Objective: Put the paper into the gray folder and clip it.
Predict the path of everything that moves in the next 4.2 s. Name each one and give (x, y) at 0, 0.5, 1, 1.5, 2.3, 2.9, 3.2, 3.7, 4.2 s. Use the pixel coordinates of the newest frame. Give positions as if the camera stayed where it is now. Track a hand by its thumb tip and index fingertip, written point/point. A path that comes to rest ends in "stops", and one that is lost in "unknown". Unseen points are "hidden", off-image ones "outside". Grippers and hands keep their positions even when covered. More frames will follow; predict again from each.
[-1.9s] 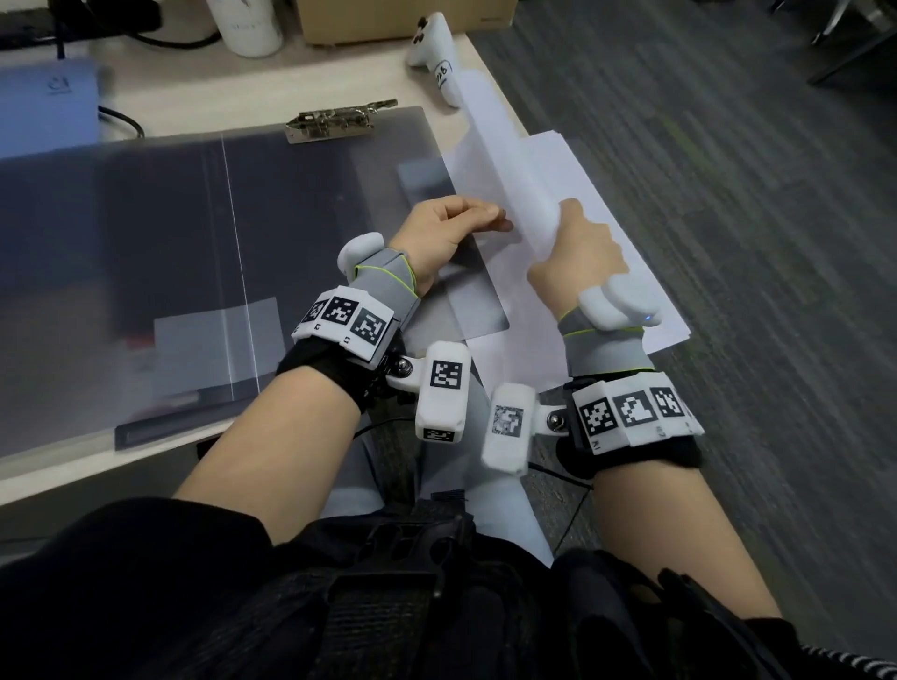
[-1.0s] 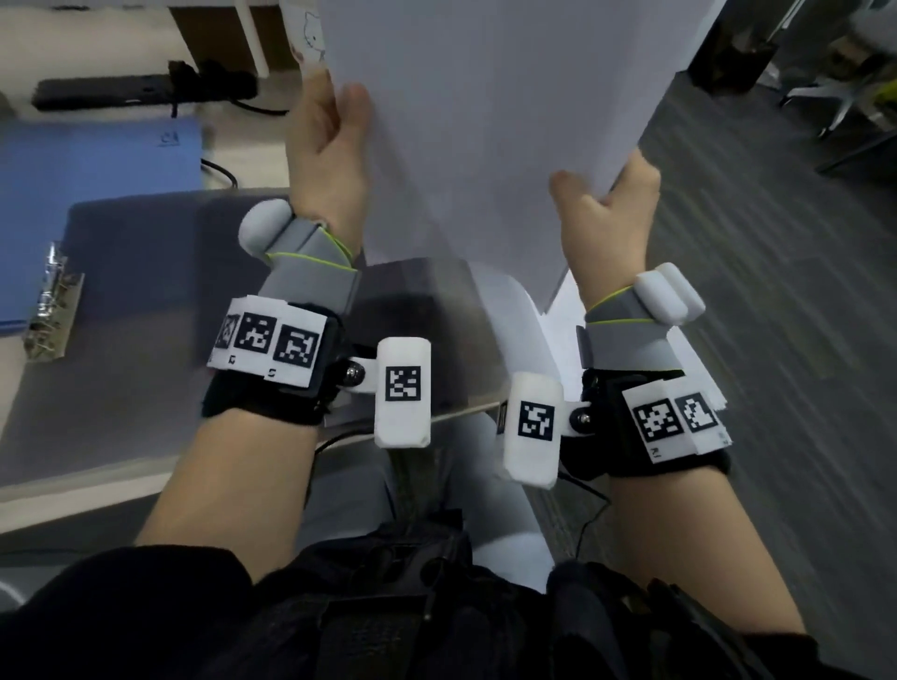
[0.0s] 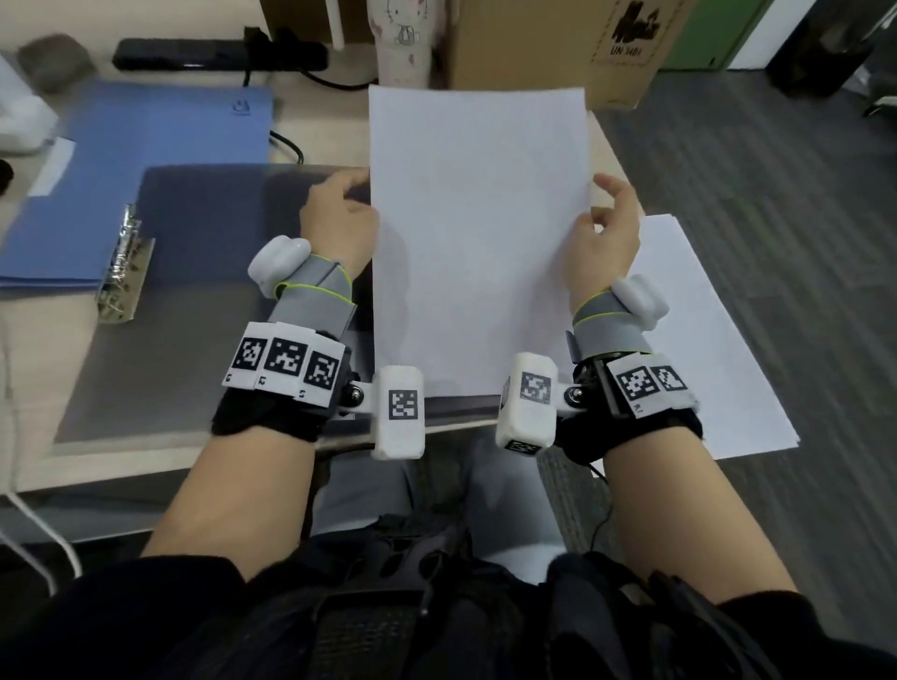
white paper sheets: (479, 241) (472, 299) (470, 289) (471, 289) (459, 294) (462, 293) (472, 282) (471, 293) (465, 294)
left hand: (363, 220)/(381, 179) (371, 262)/(388, 228) (376, 252)/(392, 221) (377, 255)/(403, 245) (436, 236)/(429, 195) (420, 180)/(430, 190) (461, 125)/(463, 137) (440, 145)/(439, 145) (420, 170)/(420, 170)
right hand: (592, 222)/(593, 179) (573, 263)/(562, 234) (563, 247)/(558, 228) (555, 262)/(558, 245) (476, 227)/(494, 213) (470, 220)/(476, 158) (466, 221)/(476, 158) (464, 223)/(475, 166) (462, 222)/(474, 167)

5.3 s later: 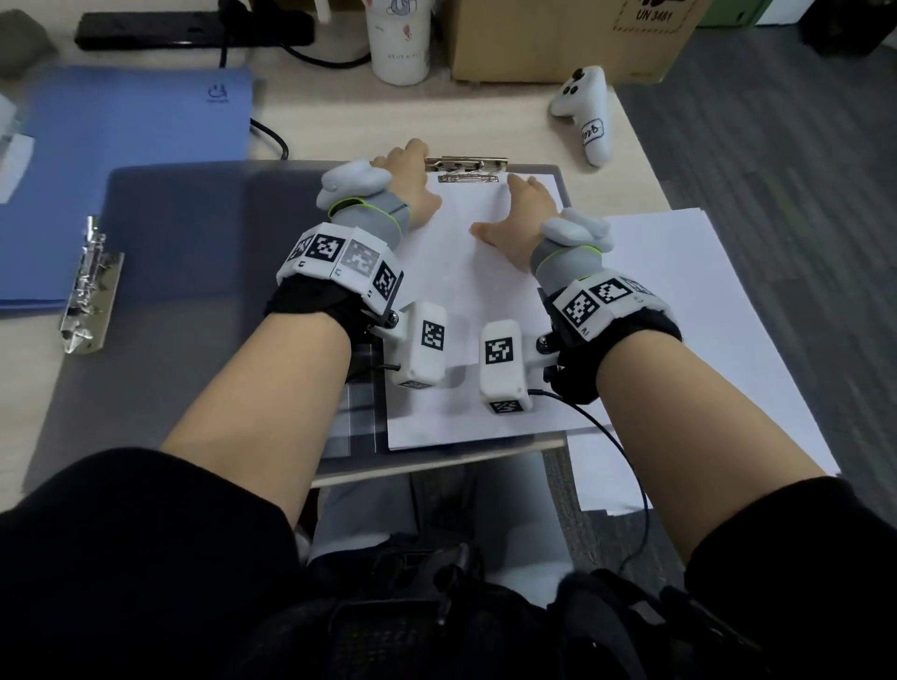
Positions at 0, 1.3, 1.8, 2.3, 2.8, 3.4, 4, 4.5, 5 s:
white paper sheets: (469, 301) (495, 323) stops
white paper sheets: (708, 322) (639, 326) (639, 327) (648, 329) (654, 310) (638, 301) (636, 297) (637, 299) (647, 297)
left hand: (435, 200)/(421, 164) (621, 368)/(628, 338) (630, 369)/(635, 330) (631, 370)/(636, 330) (635, 364)/(644, 327) (644, 305)/(651, 332) (643, 302)/(662, 325) (641, 314)/(665, 337) (649, 307)/(664, 328)
right hand: (473, 225)/(515, 179) (695, 355)/(753, 355) (696, 354)/(765, 358) (708, 354)/(774, 350) (735, 351)/(733, 337) (653, 347)/(701, 344) (659, 346)/(691, 337) (674, 344)/(700, 336) (671, 386)/(722, 330)

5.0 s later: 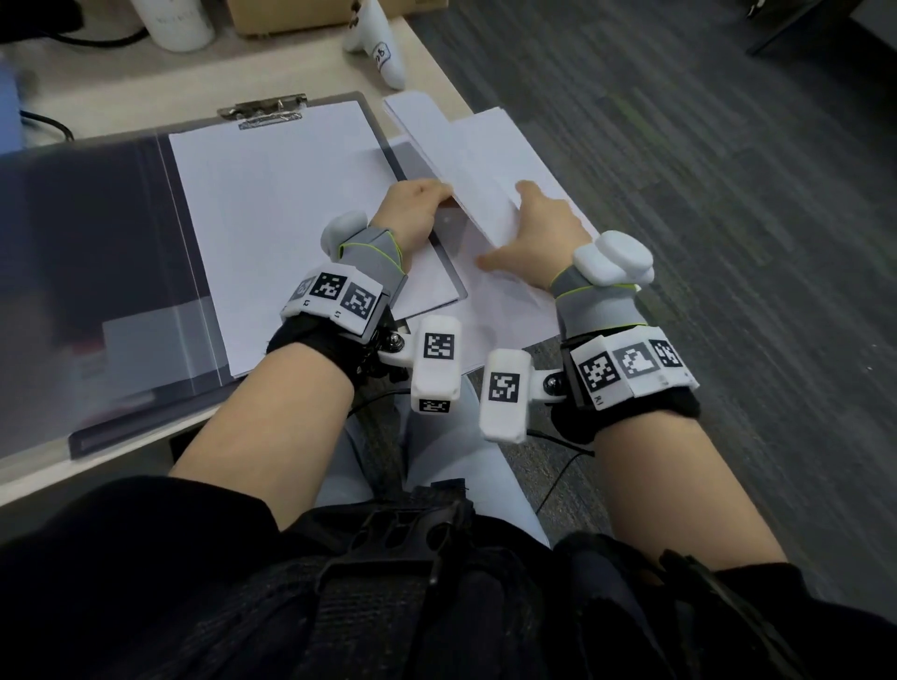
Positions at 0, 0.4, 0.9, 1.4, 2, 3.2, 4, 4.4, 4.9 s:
white paper sheets: (474, 196) (481, 180) (423, 14) (303, 13) (222, 37) (46, 251) (7, 297) (23, 297) (50, 287)
left hand: (451, 192)/(465, 205) (404, 189)/(420, 156) (336, 57)/(346, 54) (164, 68)/(155, 52) (49, 54)/(42, 17) outside outside outside outside
right hand: (485, 254)/(518, 195) (553, 210)/(560, 186) (526, 49)/(546, 19) (356, 102)/(367, 95) (301, 85)/(312, 81) (157, 236)/(143, 228) (105, 279)/(90, 267) (81, 288)/(138, 203) (89, 306)/(151, 240)

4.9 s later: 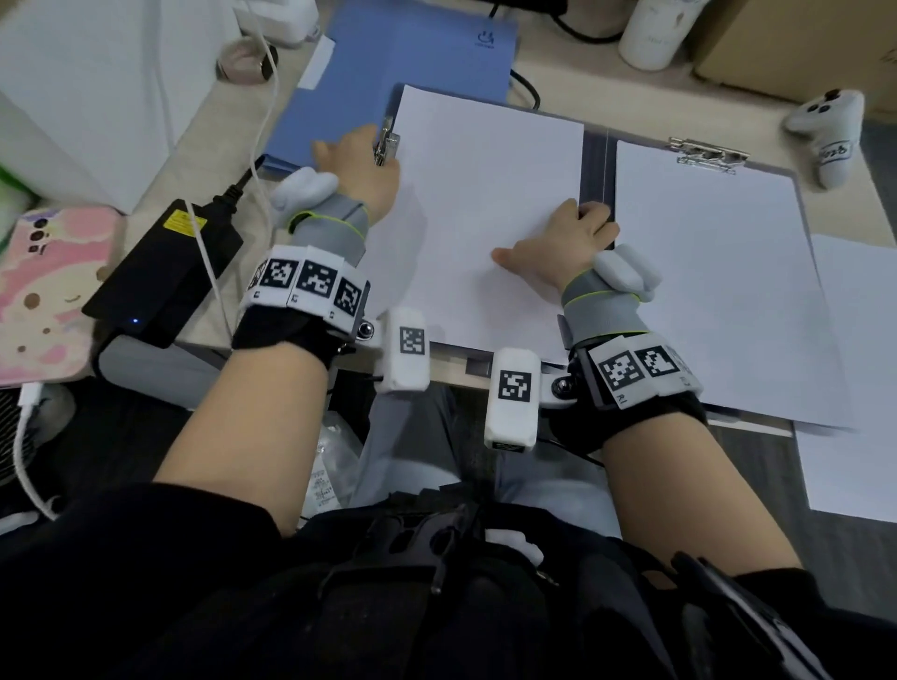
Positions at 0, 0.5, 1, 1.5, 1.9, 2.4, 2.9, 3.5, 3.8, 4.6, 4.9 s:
white paper sheets: (476, 217) (473, 219) (472, 223) (467, 217) (469, 215) (466, 224) (459, 176) hidden hidden hidden hidden
gray clip folder: (600, 203) (600, 203) (600, 203) (600, 203) (602, 206) (599, 209) (583, 209) (643, 181) (753, 204) (690, 268) (692, 271)
left hand: (384, 157)/(379, 154) (384, 126)/(403, 136) (337, 143)/(357, 198) (373, 165)/(359, 193) (364, 199)/(370, 220) (355, 202)/(359, 203) (326, 134)/(364, 115) (682, 136)/(697, 45) (753, 222)/(776, 154) (725, 316)/(736, 297) (711, 285)/(720, 259)
right hand: (497, 248)/(562, 219) (493, 247)/(559, 215) (494, 247)/(555, 220) (496, 246)/(561, 210) (495, 247)/(561, 210) (493, 244)/(557, 207) (488, 209)/(533, 191) (677, 150)/(616, 156) outside (840, 362)/(833, 340) (818, 358)/(814, 346)

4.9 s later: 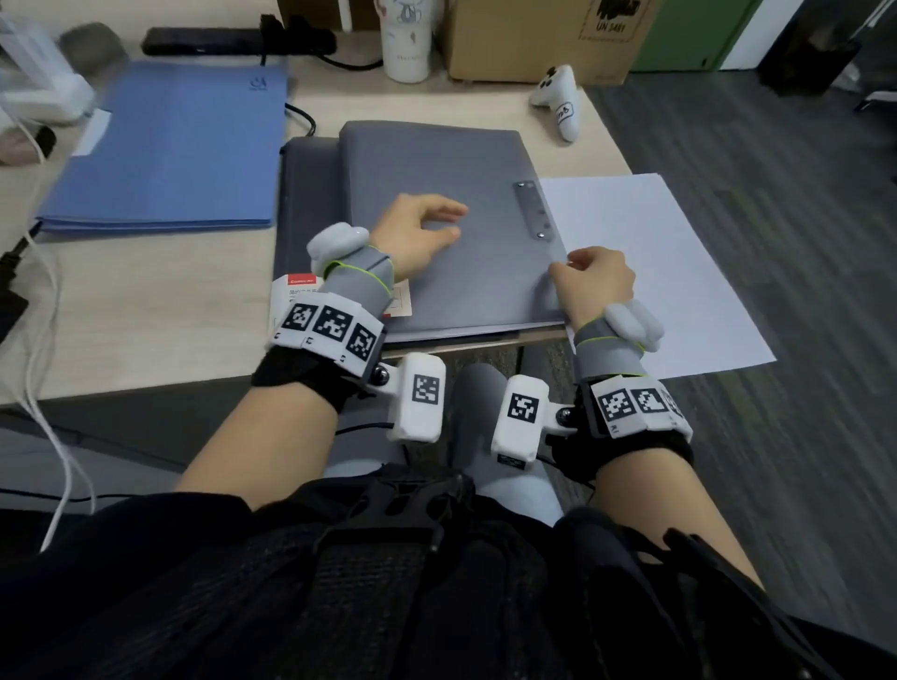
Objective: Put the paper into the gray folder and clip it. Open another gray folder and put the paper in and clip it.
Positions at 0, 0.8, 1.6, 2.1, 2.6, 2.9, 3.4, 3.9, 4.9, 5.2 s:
gray clip folder: (455, 227) (406, 202) (117, 91) (58, 58) (48, 58) (10, 87) stops
gray clip folder: (311, 210) (311, 210) (311, 210) (311, 210) (311, 210) (311, 210) (311, 210) (353, 220) (438, 188) (295, 150)
left hand: (453, 230)/(461, 210) (328, 238)/(309, 220) (102, 159)/(118, 155) (63, 132)/(63, 118) (75, 150)/(90, 148) (122, 144)/(114, 133) (267, 182)/(271, 173) (308, 250)/(295, 223) (375, 214)/(360, 215) (318, 75)/(350, 114)
right hand: (560, 266)/(564, 260) (505, 219)/(533, 208) (304, 158)/(321, 156) (257, 153)/(275, 148) (241, 153)/(265, 149) (256, 138)/(255, 127) (312, 163)/(310, 158) (432, 248)/(463, 227) (516, 149)/(508, 134) (379, 46)/(366, 67)

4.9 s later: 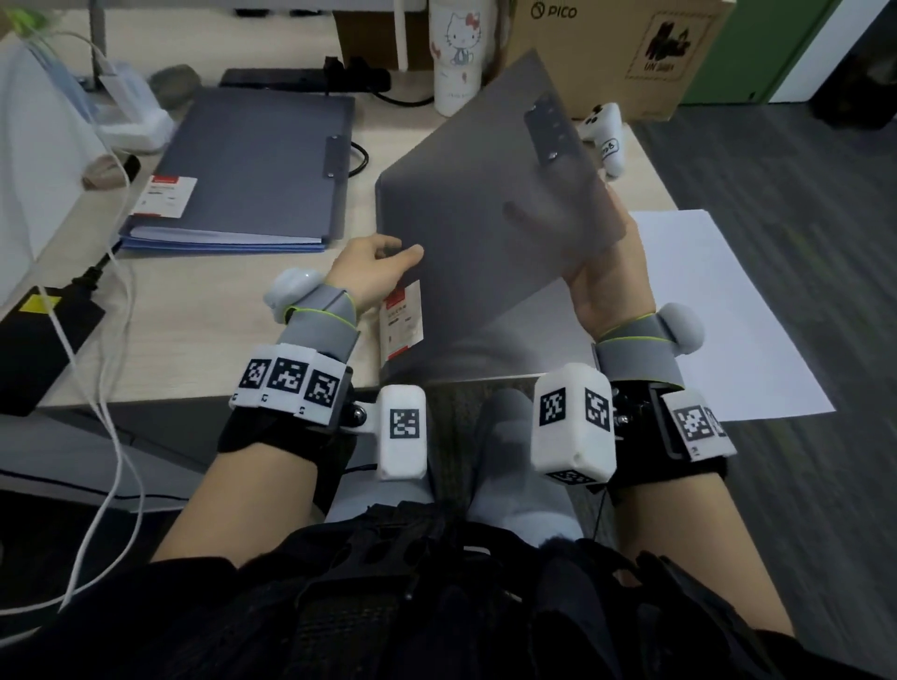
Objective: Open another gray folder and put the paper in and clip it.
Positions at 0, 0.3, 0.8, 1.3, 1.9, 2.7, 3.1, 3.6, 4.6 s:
gray clip folder: (493, 231) (418, 206) (278, 236) (312, 256) (366, 264) (370, 259) (376, 256) (383, 260) (307, 292)
left hand: (421, 244)/(406, 243) (383, 121)/(408, 154) (118, 106)/(192, 118) (84, 265)/(99, 230) (126, 253)/(146, 263) (122, 225)/(138, 244) (169, 216)/(156, 195) (211, 234)/(157, 196) (426, 186)/(432, 193)
right hand: (565, 188)/(557, 173) (440, 95)/(424, 110) (141, 157)/(186, 95) (140, 255)/(177, 204) (220, 287)/(300, 215) (230, 298)/(298, 220) (231, 299)/(299, 221) (235, 300)/(299, 220) (444, 232)/(503, 190)

